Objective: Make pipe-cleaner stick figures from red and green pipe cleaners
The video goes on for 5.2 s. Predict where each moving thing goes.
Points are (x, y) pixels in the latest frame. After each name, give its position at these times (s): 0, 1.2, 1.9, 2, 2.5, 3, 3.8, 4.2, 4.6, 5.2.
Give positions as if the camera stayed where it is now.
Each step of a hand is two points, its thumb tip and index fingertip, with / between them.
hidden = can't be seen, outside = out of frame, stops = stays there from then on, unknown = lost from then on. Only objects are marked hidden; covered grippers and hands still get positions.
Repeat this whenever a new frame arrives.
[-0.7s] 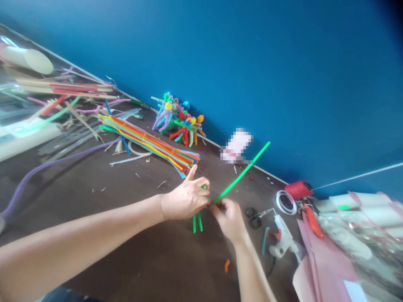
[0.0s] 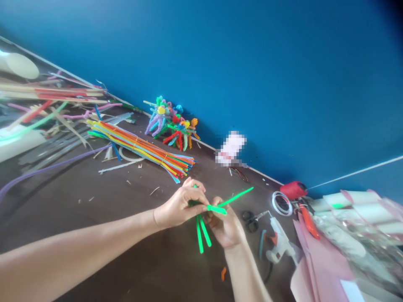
green pipe-cleaner figure: (208, 208) (208, 213) (207, 201) (207, 200) (208, 205) (207, 203) (205, 198) (203, 198) (203, 206) (209, 214)
left hand: (208, 207)/(208, 210) (205, 210)/(205, 215) (205, 200)/(207, 201) (205, 202)/(208, 202) (207, 206)/(206, 205) (205, 204)/(204, 203) (204, 197)/(204, 197) (202, 197)/(201, 198) (202, 202)/(201, 207) (208, 215)/(208, 215)
right hand: (213, 207)/(215, 208) (211, 208)/(212, 206) (212, 201)/(212, 205) (212, 201)/(212, 206) (211, 204)/(211, 207) (209, 203)/(211, 211) (207, 207)/(202, 202) (206, 208)/(201, 202) (208, 209)/(204, 215) (215, 201)/(216, 203)

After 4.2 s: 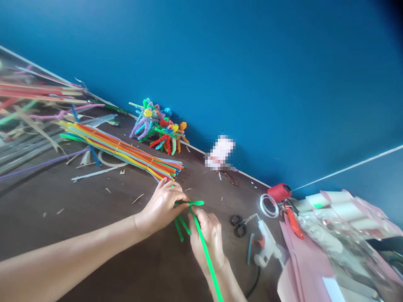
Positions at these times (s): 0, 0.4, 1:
green pipe-cleaner figure: (190, 205) (190, 213) (195, 221)
left hand: (189, 203)/(188, 205) (189, 209)/(187, 214) (195, 222)/(194, 222)
right hand: (193, 215)/(188, 209) (194, 216)/(191, 223) (202, 208)/(204, 209)

